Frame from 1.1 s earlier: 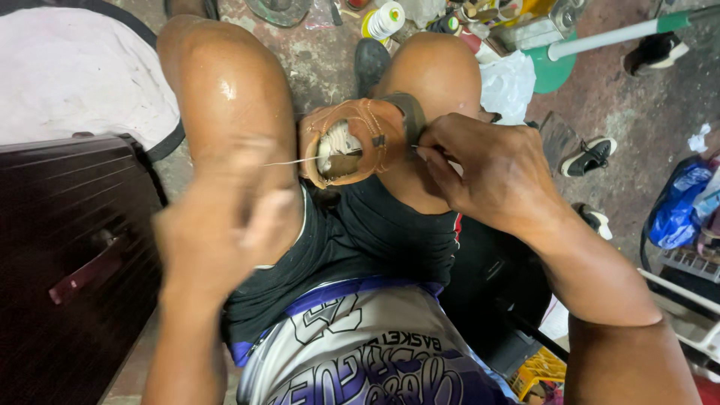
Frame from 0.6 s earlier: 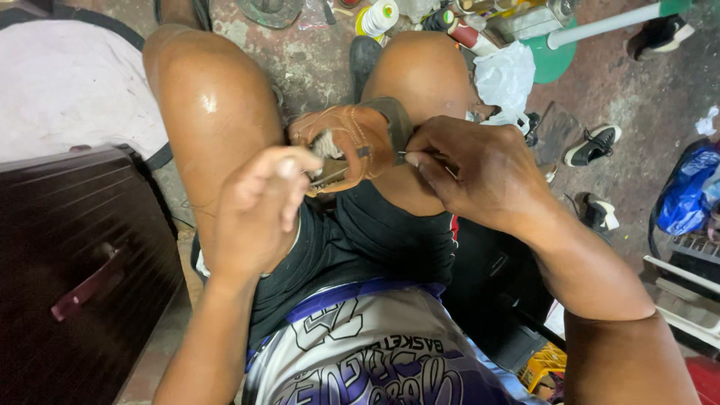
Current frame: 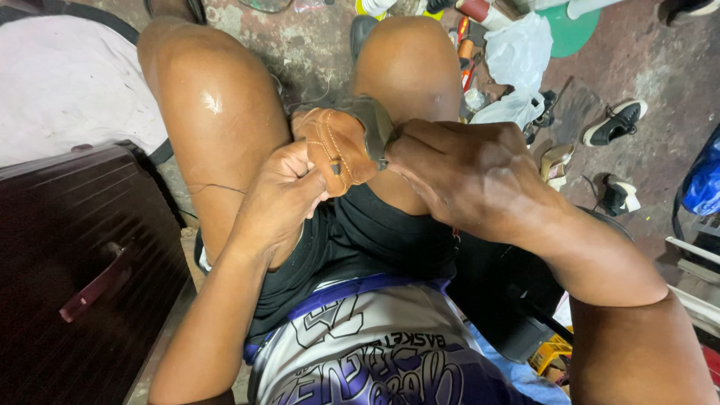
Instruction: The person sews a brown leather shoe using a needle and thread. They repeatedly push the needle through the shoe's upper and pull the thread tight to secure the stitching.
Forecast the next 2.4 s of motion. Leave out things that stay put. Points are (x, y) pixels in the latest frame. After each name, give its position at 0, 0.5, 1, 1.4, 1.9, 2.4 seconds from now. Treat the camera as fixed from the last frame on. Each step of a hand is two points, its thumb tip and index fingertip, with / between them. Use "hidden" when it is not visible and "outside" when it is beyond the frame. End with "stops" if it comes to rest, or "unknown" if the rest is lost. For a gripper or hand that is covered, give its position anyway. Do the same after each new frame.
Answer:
sewing needle (awl): (386, 161) (384, 164) (387, 167) (419, 155) (458, 140) (402, 166)
sewing thread: (223, 188) (225, 186) (221, 194) (227, 192) (420, 152) (381, 160)
left hand: (339, 166)/(347, 171) (337, 177)/(344, 183) (332, 184)/(342, 190) (332, 174)/(343, 182) (302, 187)/(306, 165) (390, 181)/(386, 170)
right hand: (403, 170)/(399, 159) (402, 174)/(397, 167) (411, 172)/(419, 161) (401, 171)/(434, 149) (457, 136)/(508, 112) (421, 184)/(445, 158)

